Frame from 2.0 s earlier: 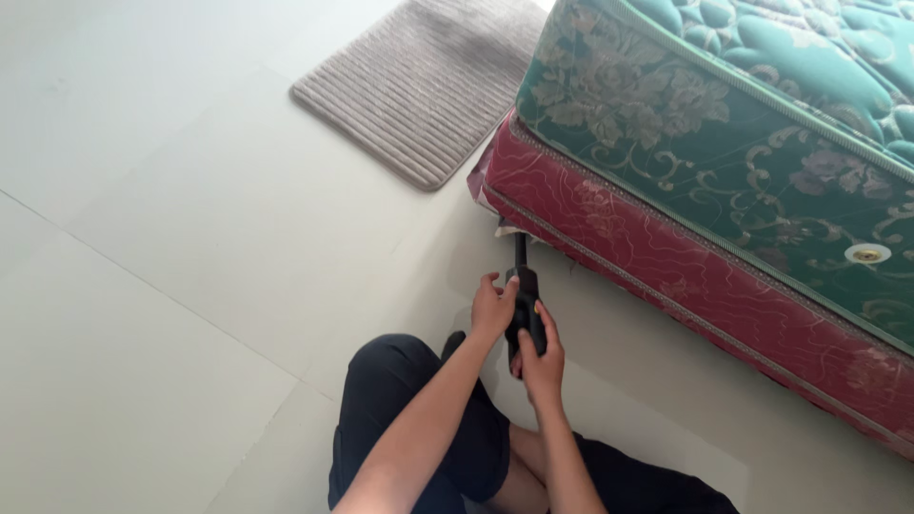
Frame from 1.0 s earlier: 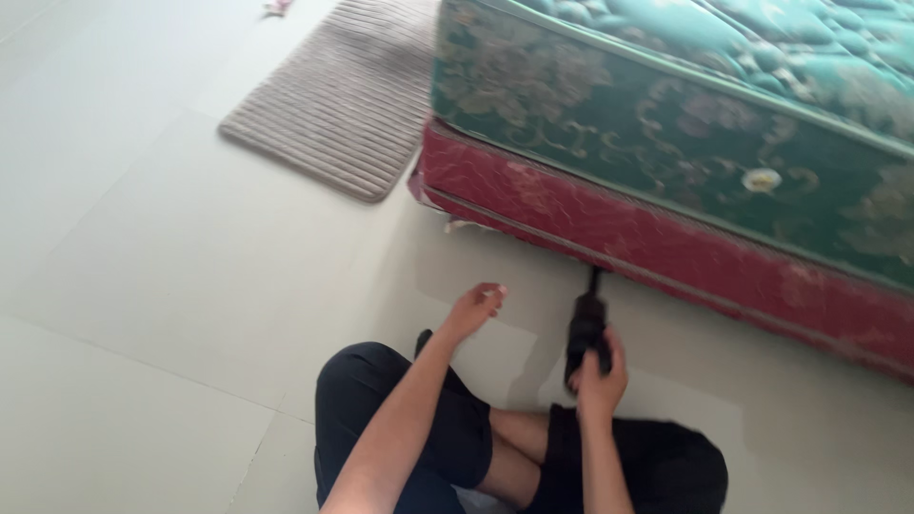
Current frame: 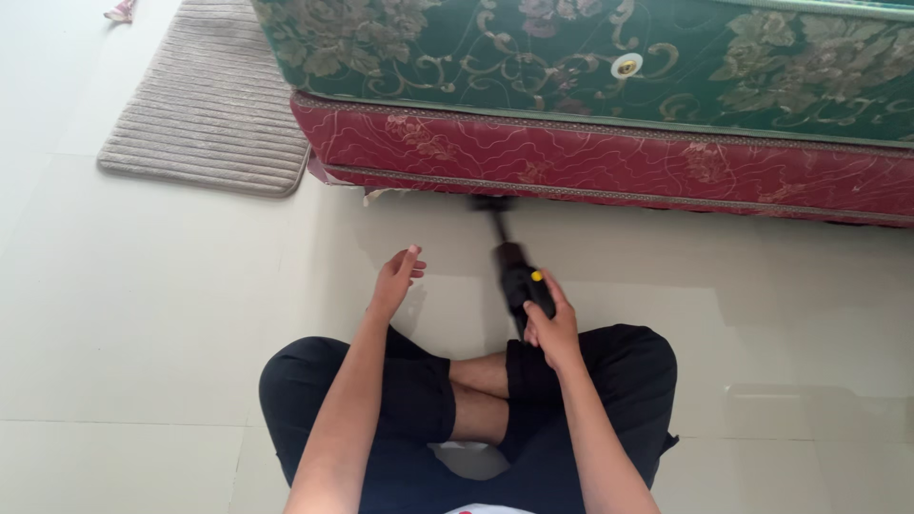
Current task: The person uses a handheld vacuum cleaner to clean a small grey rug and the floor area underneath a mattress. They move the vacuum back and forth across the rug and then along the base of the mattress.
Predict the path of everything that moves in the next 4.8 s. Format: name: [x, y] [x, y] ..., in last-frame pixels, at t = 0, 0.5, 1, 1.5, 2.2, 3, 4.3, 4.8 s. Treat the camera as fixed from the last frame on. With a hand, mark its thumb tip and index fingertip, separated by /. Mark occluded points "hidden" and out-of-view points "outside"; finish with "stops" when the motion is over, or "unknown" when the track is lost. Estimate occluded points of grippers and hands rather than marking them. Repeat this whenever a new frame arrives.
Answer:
black handheld vacuum cleaner: [516, 271] [648, 271] [743, 278] [762, 282] [803, 291] [758, 283] [674, 324] [658, 286]
left hand: [413, 249]/[420, 252] [430, 266]/[437, 259] [691, 325]/[666, 293] [712, 341]/[688, 309] [704, 343]/[682, 315] [695, 342]/[684, 318] [691, 340]/[679, 317] [687, 340]/[675, 317]
right hand: [531, 303]/[547, 270] [662, 291]/[675, 267] [750, 299]/[764, 285] [783, 312]/[794, 297] [807, 320]/[824, 308] [756, 308]/[771, 297] [693, 375]/[703, 355] [676, 322]/[685, 305]

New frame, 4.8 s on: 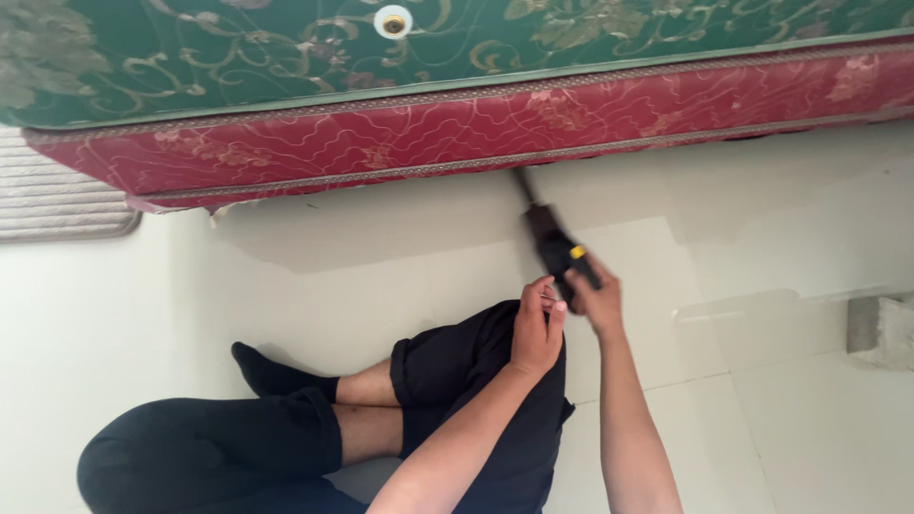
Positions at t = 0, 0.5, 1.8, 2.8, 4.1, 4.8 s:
black handheld vacuum cleaner: [551, 240] [597, 224] [342, 254] [291, 250] [459, 215] [590, 217]
left hand: [562, 302]/[551, 278] [566, 302]/[550, 276] [328, 280]/[331, 280] [267, 271]/[280, 270] [286, 274]/[295, 267] [323, 287]/[328, 277]
right hand: [572, 275]/[583, 254] [600, 252]/[616, 233] [372, 276]/[381, 251] [325, 257]/[338, 234] [458, 236]/[476, 214] [597, 235]/[614, 219]

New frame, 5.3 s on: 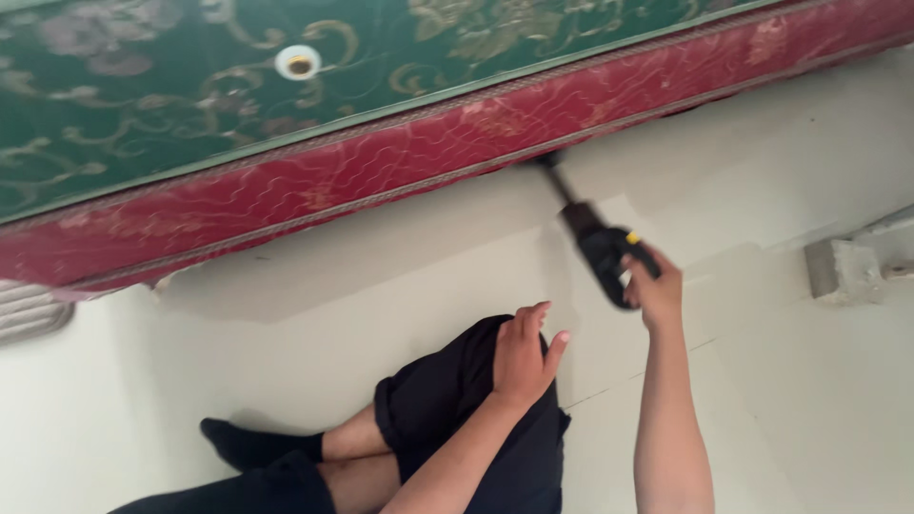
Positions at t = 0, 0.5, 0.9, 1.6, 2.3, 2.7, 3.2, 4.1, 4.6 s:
black handheld vacuum cleaner: [594, 238] [606, 239] [647, 192] [576, 231] [524, 288] [666, 348] [397, 292] [483, 252] [267, 355]
left hand: [564, 332]/[545, 302] [561, 327]/[546, 302] [559, 328]/[545, 306] [559, 325]/[544, 303] [532, 331]/[522, 308] [329, 373]/[331, 363] [247, 346]/[254, 345] [239, 351]/[221, 335] [233, 346]/[236, 326]
right hand: [625, 258]/[633, 242] [635, 271]/[643, 256] [653, 209]/[664, 199] [591, 270]/[606, 247] [564, 321]/[567, 294] [713, 386]/[721, 359] [422, 304]/[430, 273] [510, 255]/[515, 245] [298, 371]/[308, 359]

